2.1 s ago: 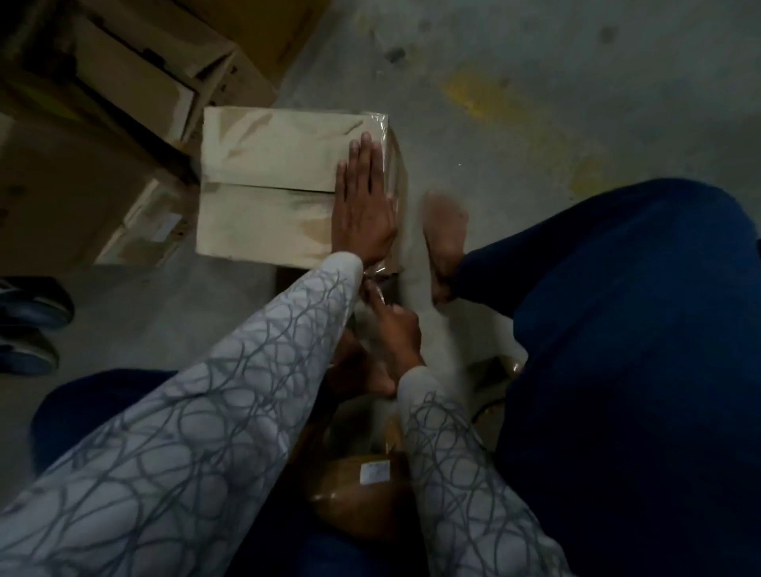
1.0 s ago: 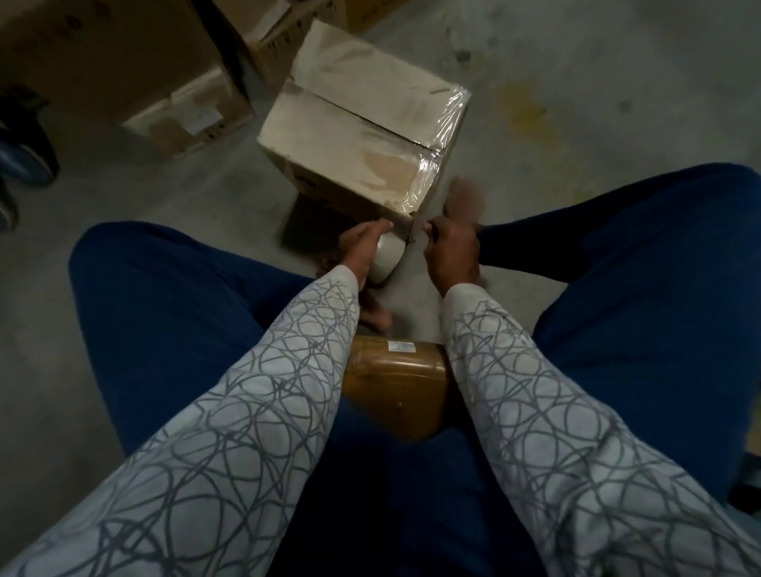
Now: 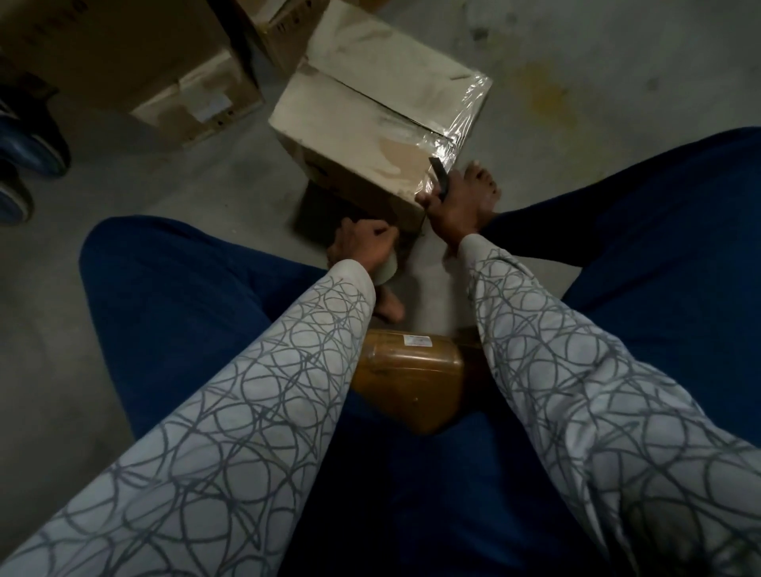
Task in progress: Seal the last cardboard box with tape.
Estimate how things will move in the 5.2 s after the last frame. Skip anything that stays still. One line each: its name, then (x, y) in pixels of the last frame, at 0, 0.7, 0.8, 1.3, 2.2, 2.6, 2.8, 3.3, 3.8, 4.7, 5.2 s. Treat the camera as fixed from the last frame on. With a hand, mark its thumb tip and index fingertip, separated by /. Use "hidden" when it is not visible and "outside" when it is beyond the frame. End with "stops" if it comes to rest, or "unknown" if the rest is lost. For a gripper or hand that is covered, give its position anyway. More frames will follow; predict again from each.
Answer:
small tan cardboard box: (380, 112) (380, 112) (380, 112) (380, 112) (380, 112) (380, 112) (380, 112) (380, 112) (380, 112) (388, 117) (390, 125)
clear tape roll: (383, 267) (413, 238) (423, 240) (443, 283) (424, 288) (415, 318) (405, 326) (413, 319) (427, 319) (422, 217) (429, 221)
cutter blade with blue handle: (440, 176) (465, 220) (474, 218) (480, 253) (464, 260) (458, 277) (457, 272) (443, 269) (452, 259) (422, 148) (440, 147)
left hand: (399, 227)/(399, 232) (398, 214)/(400, 200) (401, 223)/(397, 208) (419, 260)/(424, 249) (381, 227)/(386, 221) (277, 185)/(280, 178) (261, 192)/(261, 184) (262, 200)/(271, 190) (286, 188)/(290, 179) (306, 114)/(285, 60) (313, 139)/(300, 125)
right hand: (432, 193)/(449, 184) (411, 232)/(431, 228) (419, 235)/(444, 227) (440, 286)/(459, 243) (419, 276)/(443, 280) (409, 282)/(440, 293) (402, 277)/(439, 289) (386, 296)/(423, 280) (402, 277)/(436, 281) (381, 179)/(412, 157) (392, 183)/(427, 165)

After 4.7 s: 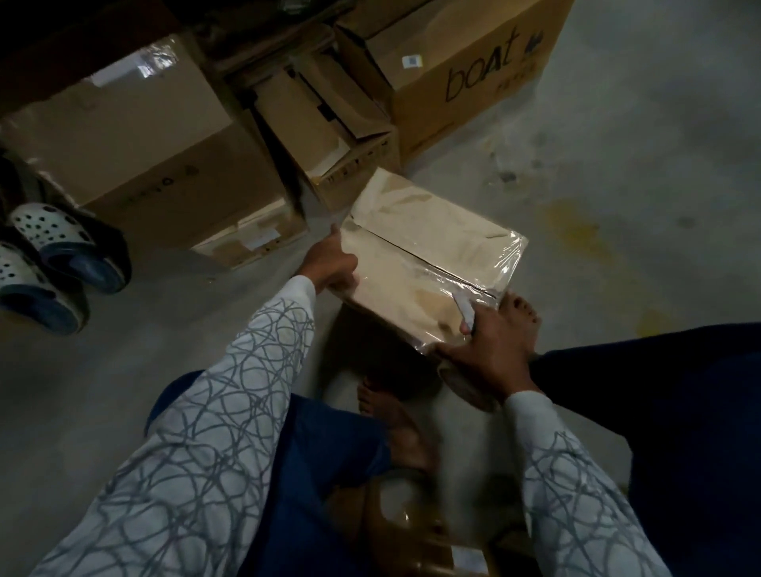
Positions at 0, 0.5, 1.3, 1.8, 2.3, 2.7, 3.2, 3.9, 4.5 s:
clear tape roll: (466, 383) (473, 385) (475, 356) (337, 363) (360, 366) (374, 386) (394, 388) (408, 413) (414, 423)
cutter blade with blue handle: (465, 312) (484, 309) (491, 301) (358, 319) (380, 317) (396, 340) (415, 355) (436, 354) hidden
left hand: (350, 269)/(334, 220) (355, 295)/(343, 275) (342, 271)/(323, 234) (308, 240)/(293, 198) (311, 227)/(306, 216) (359, 236)/(345, 219) (362, 282)/(334, 271) (398, 383)/(401, 385) (400, 388)/(407, 401)
right hand: (424, 344)/(454, 316) (434, 345)/(468, 322) (446, 323)/(496, 338) (328, 326)/(348, 334) (352, 322)/(371, 334) (370, 347)/(387, 360) (399, 363)/(412, 370) (423, 375)/(436, 369) (419, 380)/(415, 359)

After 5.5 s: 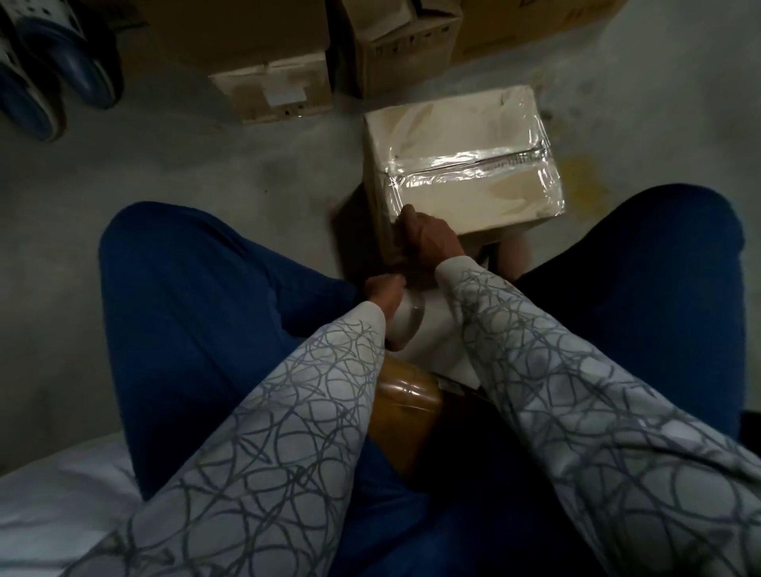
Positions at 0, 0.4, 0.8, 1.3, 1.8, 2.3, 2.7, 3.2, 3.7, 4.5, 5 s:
small tan cardboard box: (461, 170) (461, 170) (461, 170) (461, 170) (461, 170) (461, 170) (446, 171) (441, 180) (511, 68) (435, 193) (434, 191)
clear tape roll: (404, 316) (384, 272) (385, 268) (386, 261) (447, 283) (368, 236) (322, 194) (351, 157) (349, 65) (348, 186) (365, 197)
cutter blade with blue handle: hidden hidden hidden (494, 224) (496, 258) (535, 222) (553, 162) (559, 134) (656, 159) (560, 179) (495, 204)
left hand: (403, 281)/(399, 286) (370, 243)/(376, 249) (366, 241)/(365, 238) (381, 235)/(385, 229) (441, 278)/(459, 267) (374, 225)/(382, 217) (378, 160)/(330, 168) (363, 138)/(370, 153) (368, 82)/(364, 63) (378, 185)/(355, 186) (430, 227)/(389, 202)
right hand: (401, 246)/(408, 221) (375, 221)/(383, 202) (370, 231)/(379, 197) (447, 227)/(471, 247) (440, 275)/(467, 281) (494, 226)/(506, 243) (543, 164)/(555, 166) (555, 133)/(556, 141) (651, 127)/(616, 133) (521, 177)/(520, 194) (472, 227)/(499, 224)

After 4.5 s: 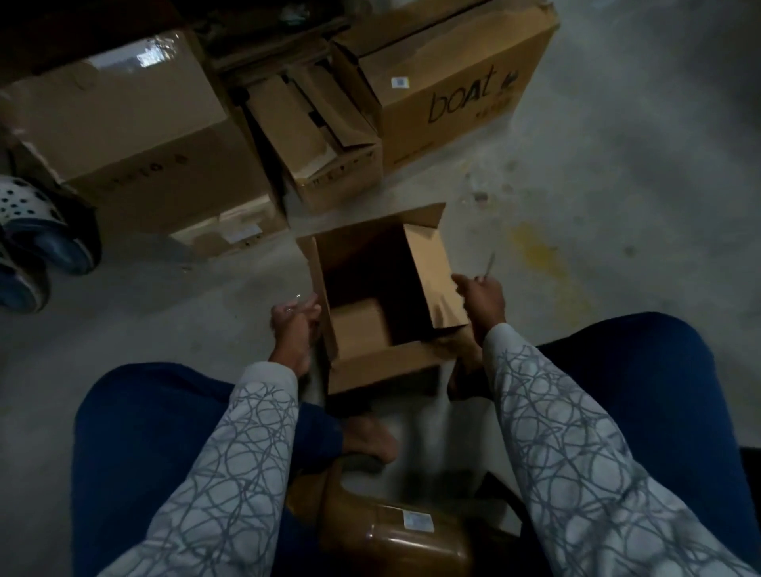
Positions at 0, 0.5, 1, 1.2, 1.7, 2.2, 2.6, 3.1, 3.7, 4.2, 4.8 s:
small tan cardboard box: (383, 297) (382, 296) (383, 288) (379, 276) (381, 282) (381, 289) (384, 297) (392, 209) (319, 101) (307, 94) (307, 94)
clear tape roll: (297, 312) (316, 317) (338, 318) (306, 280) (290, 341) (269, 258) (274, 210) (282, 135) (254, 5) (285, 169) (304, 152)
cutter blade with blue handle: (489, 269) (437, 302) (408, 320) (434, 263) (459, 301) (458, 289) (457, 278) (489, 261) (383, 136) (387, 161) (405, 222)
left hand: (324, 307)/(307, 307) (382, 333)/(342, 314) (370, 389)/(360, 339) (340, 321)/(318, 291) (333, 309)/(289, 311) (313, 257)/(302, 263) (330, 291)/(304, 319) (348, 141)/(297, 136) (311, 79)/(257, 23) (344, 195)/(323, 165) (310, 178)/(310, 174)
right hand: (452, 274)/(459, 286) (419, 329)/(447, 317) (414, 328)/(440, 307) (421, 296)/(440, 280) (424, 318)/(473, 306) (423, 329)/(475, 305) (417, 311)/(454, 300) (442, 252)/(454, 272) (340, 147)/(351, 149) (356, 163)/(367, 172) (391, 213)/(390, 238)

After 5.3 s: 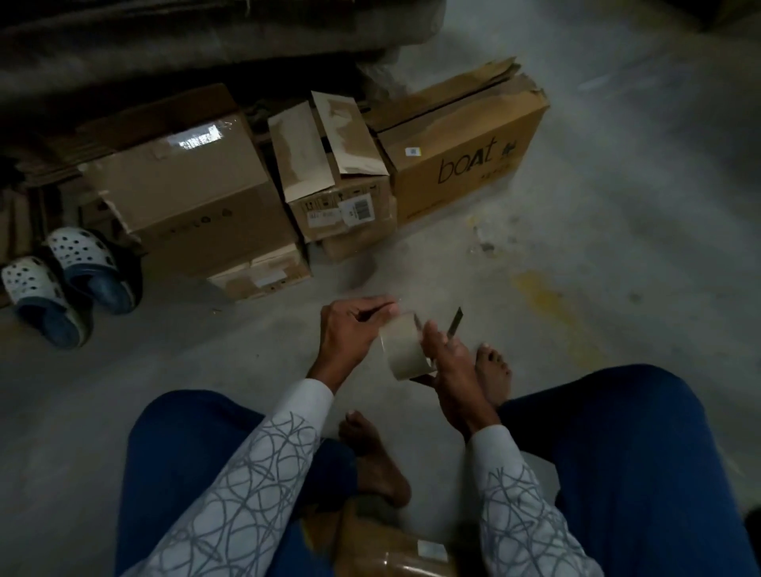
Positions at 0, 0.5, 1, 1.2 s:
clear tape roll: (407, 346) (424, 317) (413, 327) (416, 327)
cutter blade with blue handle: (454, 325) (432, 316) (421, 311) (443, 316)
left hand: (396, 311)/(392, 300) (380, 305)/(358, 296) (388, 316)/(384, 320) (388, 324)/(385, 327)
right hand: (415, 324)/(414, 343) (402, 325)/(428, 319) (401, 336)/(415, 325) (431, 322)/(443, 327)

